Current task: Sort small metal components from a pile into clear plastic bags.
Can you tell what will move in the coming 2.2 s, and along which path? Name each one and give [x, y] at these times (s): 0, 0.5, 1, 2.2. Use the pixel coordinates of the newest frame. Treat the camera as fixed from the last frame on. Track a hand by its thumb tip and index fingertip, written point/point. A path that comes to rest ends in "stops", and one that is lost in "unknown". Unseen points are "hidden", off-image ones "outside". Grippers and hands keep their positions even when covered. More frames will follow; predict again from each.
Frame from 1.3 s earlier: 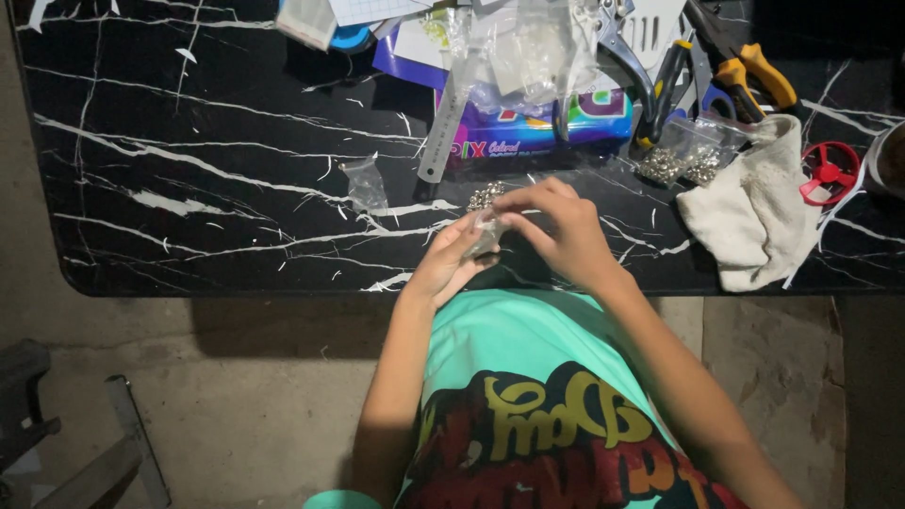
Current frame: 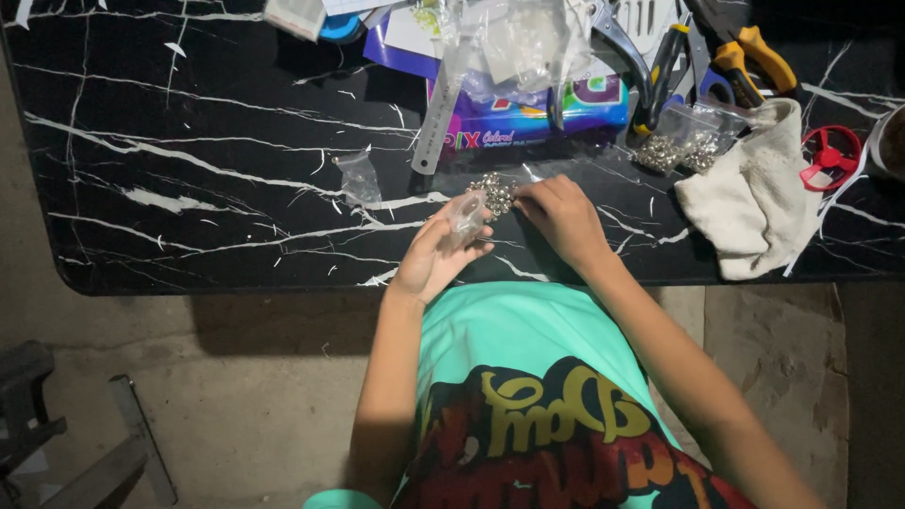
small clear plastic bag: [462, 222] [466, 220] [476, 227] [484, 222]
left hand: [449, 219]/[475, 194] [452, 217]/[480, 195] [471, 221]/[491, 201] [493, 239]/[503, 208]
right hand: [520, 208]/[522, 195] [531, 196]/[533, 182] [495, 223]/[484, 203] [509, 215]/[512, 202]

